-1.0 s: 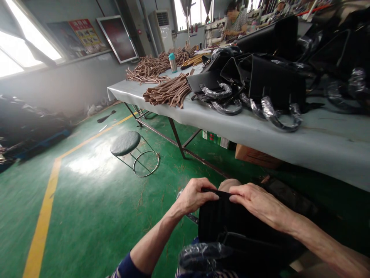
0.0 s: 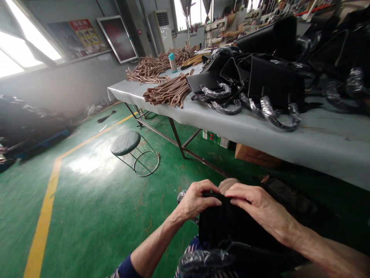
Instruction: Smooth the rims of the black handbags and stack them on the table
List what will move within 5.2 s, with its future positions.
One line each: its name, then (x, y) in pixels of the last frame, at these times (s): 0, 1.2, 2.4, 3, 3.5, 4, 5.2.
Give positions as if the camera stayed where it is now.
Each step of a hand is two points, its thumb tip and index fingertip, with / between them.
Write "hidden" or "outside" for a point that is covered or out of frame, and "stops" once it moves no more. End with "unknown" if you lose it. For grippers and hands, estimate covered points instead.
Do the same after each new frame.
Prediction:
left hand: (222, 204)/(223, 197) (221, 199)/(225, 199) (214, 200)/(224, 199) (220, 198)/(221, 197) stops
right hand: (231, 199)/(224, 203) (236, 199)/(224, 197) (228, 197)/(223, 204) (238, 201)/(223, 202) (229, 193)/(224, 197) (228, 191)/(226, 198) (230, 188)/(226, 194)

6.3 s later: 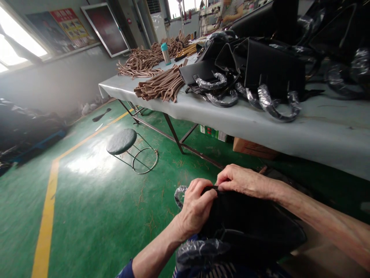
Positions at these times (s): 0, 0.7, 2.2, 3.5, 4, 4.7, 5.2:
black handbag with wrapped handles: (246, 230) (245, 232) (238, 230) (234, 231) (233, 229) (234, 229) (234, 225)
left hand: (214, 196)/(219, 195) (214, 199)/(223, 196) (211, 191)/(211, 194) stops

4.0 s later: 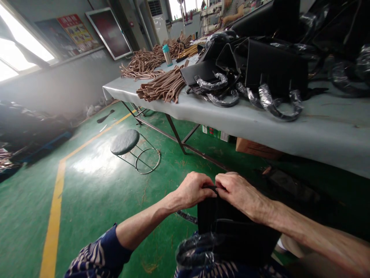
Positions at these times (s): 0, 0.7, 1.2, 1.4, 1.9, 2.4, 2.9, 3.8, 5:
black handbag with wrapped handles: (234, 229) (235, 228) (235, 225) (233, 224) (236, 229) (241, 232) (248, 236) (239, 223) (243, 219)
left hand: (216, 197)/(214, 194) (211, 193)/(211, 193) (211, 190)/(212, 192) (210, 190)/(211, 191) (214, 194)/(214, 194) (224, 198)/(219, 204) (227, 200)/(218, 206) (223, 201)/(223, 191) (249, 180)/(243, 176)
right hand: (219, 189)/(221, 194) (225, 184)/(220, 187) (223, 192)/(220, 195) (220, 191)/(218, 194) (216, 189)/(219, 197) unknown

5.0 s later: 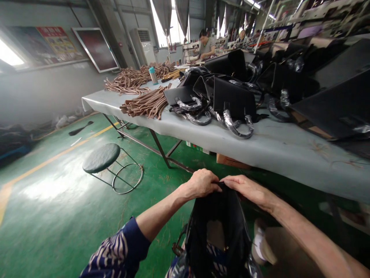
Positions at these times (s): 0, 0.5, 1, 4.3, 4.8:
black handbag with wrapped handles: (217, 230) (216, 233) (230, 236) (234, 112) hidden
left hand: (221, 190)/(217, 187) (215, 182)/(212, 182) (217, 184)/(215, 184) (210, 101)/(214, 102) unknown
right hand: (222, 181)/(219, 188) (242, 228)/(242, 211) (255, 229)/(252, 233) unknown

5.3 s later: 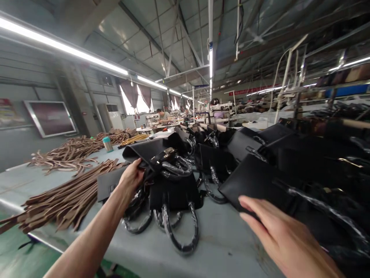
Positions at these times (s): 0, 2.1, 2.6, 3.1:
black handbag with wrapped handles: hidden (193, 146) (208, 148) (208, 148)
black handbag with loose lining: (272, 197) (304, 217) hidden hidden

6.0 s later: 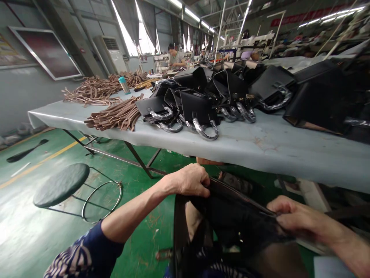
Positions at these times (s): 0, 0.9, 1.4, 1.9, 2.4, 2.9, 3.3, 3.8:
black handbag with loose lining: (228, 228) (207, 209) (206, 207) (211, 206) stops
left hand: (207, 194)/(200, 194) (193, 177)/(192, 178) (199, 183)/(192, 184) (203, 176)/(197, 180) (206, 173)/(201, 174) stops

